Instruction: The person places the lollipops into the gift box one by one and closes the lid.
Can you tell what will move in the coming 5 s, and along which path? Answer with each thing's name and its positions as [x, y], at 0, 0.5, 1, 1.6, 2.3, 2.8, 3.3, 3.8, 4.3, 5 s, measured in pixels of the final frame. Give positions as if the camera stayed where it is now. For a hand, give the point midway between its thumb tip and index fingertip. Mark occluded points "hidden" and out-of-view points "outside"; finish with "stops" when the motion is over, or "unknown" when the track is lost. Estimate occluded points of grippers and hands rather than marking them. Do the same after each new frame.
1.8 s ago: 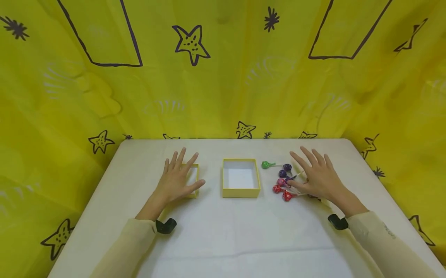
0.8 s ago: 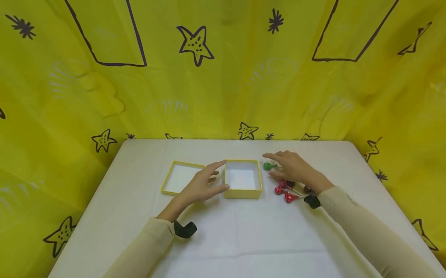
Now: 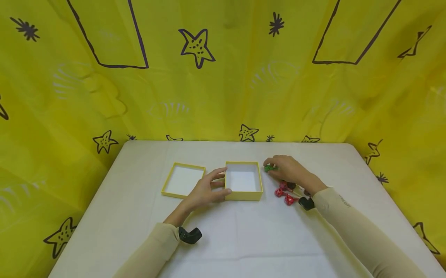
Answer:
green lollipop: [268, 168] [268, 167] [270, 163] [267, 155] [252, 155] [239, 169] [235, 182] [233, 186] stops
right hand: [270, 171] [269, 171] [272, 166] [269, 158] [254, 158] [242, 172] [239, 184] [235, 190] stops

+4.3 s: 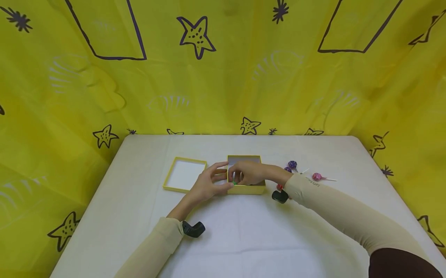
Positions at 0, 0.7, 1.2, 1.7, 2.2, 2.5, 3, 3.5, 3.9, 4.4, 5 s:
right hand: [237, 185] [239, 184] [251, 169] [275, 161] [299, 158] [310, 163] [318, 170] [319, 177] stops

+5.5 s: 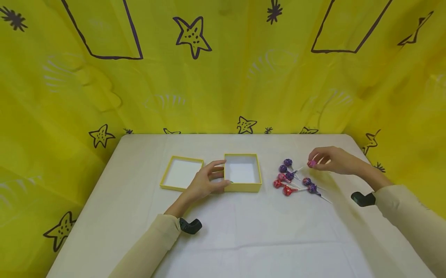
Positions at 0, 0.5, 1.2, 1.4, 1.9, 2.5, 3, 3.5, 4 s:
pink lollipop: [312, 164] [306, 152] [292, 143] [286, 141] [267, 141] [245, 152] [235, 164] [232, 172] [230, 176]
right hand: [315, 166] [310, 154] [295, 145] [288, 143] [270, 143] [247, 154] [238, 166] [234, 174] [233, 178]

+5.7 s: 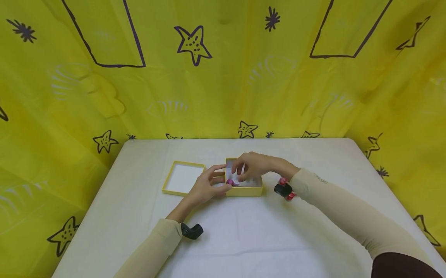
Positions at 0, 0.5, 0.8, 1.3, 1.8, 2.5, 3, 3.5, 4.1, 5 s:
purple lollipop: [314, 193] [314, 193] [314, 193] [314, 193] [314, 193] [313, 192] [314, 192] [314, 192] [315, 193] [311, 169]
right hand: [239, 178] [248, 170] [259, 167] [282, 173] [300, 184] [315, 195] [316, 196] [316, 196] [317, 195] [314, 172]

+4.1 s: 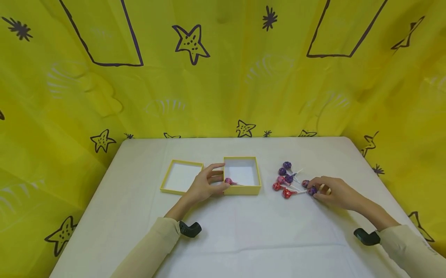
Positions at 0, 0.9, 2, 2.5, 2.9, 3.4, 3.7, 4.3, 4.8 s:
purple lollipop: [312, 191] [308, 167] [294, 144] [274, 140] [261, 142] [244, 150] [237, 157] [232, 167] [230, 171]
right hand: [315, 194] [311, 170] [297, 147] [278, 143] [264, 144] [246, 152] [240, 159] [235, 169] [232, 173]

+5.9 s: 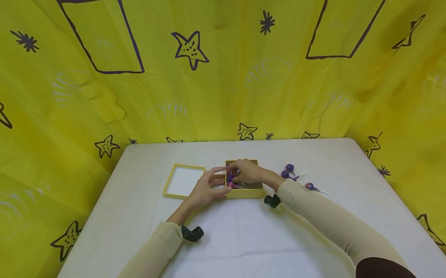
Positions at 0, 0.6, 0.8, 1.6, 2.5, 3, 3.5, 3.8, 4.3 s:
right hand: [232, 180] [232, 180] [233, 179] [247, 167] [285, 162] [289, 164] [291, 167] stops

